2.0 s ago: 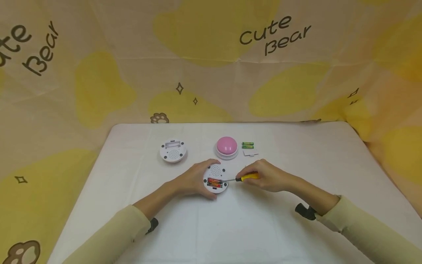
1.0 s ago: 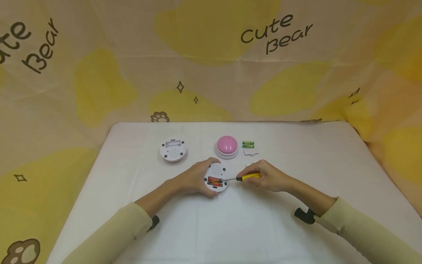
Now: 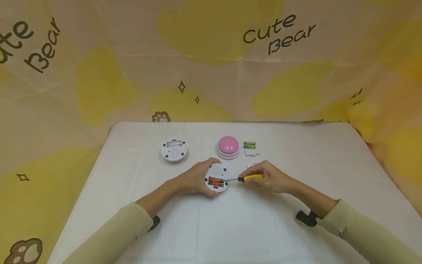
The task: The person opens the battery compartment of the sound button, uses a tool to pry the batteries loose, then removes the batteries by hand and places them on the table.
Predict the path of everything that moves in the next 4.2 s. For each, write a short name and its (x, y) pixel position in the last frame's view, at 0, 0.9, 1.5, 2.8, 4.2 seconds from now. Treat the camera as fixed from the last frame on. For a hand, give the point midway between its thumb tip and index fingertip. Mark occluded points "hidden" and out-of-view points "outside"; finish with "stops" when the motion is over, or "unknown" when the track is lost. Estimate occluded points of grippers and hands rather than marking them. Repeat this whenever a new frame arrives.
yellow-handled screwdriver: (244, 179) (244, 179) (246, 180) (261, 161) (283, 144)
right hand: (240, 180) (241, 181) (242, 181) (258, 163) (278, 148)

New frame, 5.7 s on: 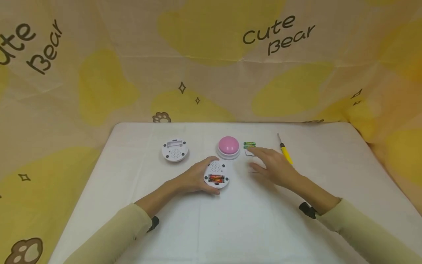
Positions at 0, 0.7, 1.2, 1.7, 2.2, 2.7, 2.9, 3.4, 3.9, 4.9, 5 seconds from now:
red battery: (216, 177) (216, 177) (216, 177) (216, 177) (216, 177) (217, 177) (219, 176) (238, 163) (253, 161) stops
right hand: (247, 158) (221, 174) (217, 176) (216, 178) (216, 179) (217, 180) (220, 177) (241, 161) (254, 158) stops

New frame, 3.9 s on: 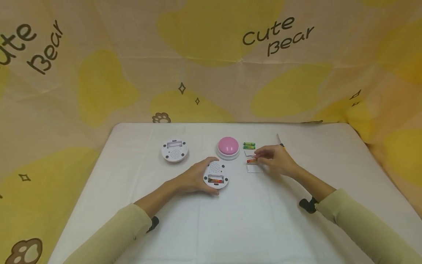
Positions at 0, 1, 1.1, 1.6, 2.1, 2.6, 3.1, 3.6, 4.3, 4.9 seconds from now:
red battery: (216, 181) (216, 181) (216, 181) (216, 181) (216, 181) (215, 180) (216, 180) (216, 181) (223, 171) (249, 155)
right hand: (254, 158) (256, 160) (256, 158) (237, 164) (219, 175) (214, 180) (212, 180) (211, 181) (221, 170) (247, 153)

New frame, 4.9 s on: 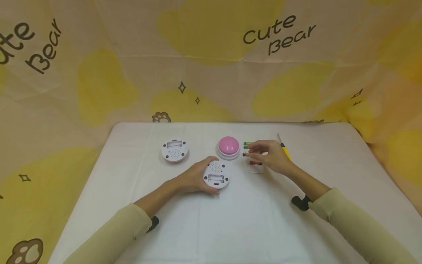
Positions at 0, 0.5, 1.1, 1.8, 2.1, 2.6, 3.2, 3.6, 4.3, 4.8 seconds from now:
white round sound button: (216, 175) (217, 176) (217, 175) (216, 173) (215, 168) (212, 158) (209, 152) (207, 148) (207, 148) (202, 148)
red battery: (249, 155) (255, 157) (256, 159) stops
left hand: (217, 176) (217, 176) (217, 176) (216, 173) (215, 167) (210, 158) (207, 148) (207, 145) (209, 143) (224, 142)
right hand: (247, 153) (252, 155) (254, 157) (254, 158) (255, 159) (253, 154) (249, 148) (248, 146) (249, 141) (244, 144)

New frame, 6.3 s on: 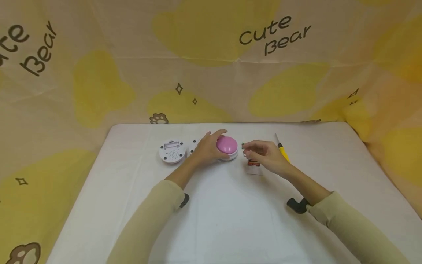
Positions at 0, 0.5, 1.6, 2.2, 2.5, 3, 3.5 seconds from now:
pink-topped sound button: (227, 147) (227, 138) (229, 158) (230, 167) (230, 171) (229, 175) (229, 176)
left hand: (226, 143) (226, 135) (225, 157) (228, 166) (229, 171) (229, 174) (228, 178)
right hand: (242, 151) (245, 150) (236, 159) (235, 165) (235, 167) (234, 167) (232, 170)

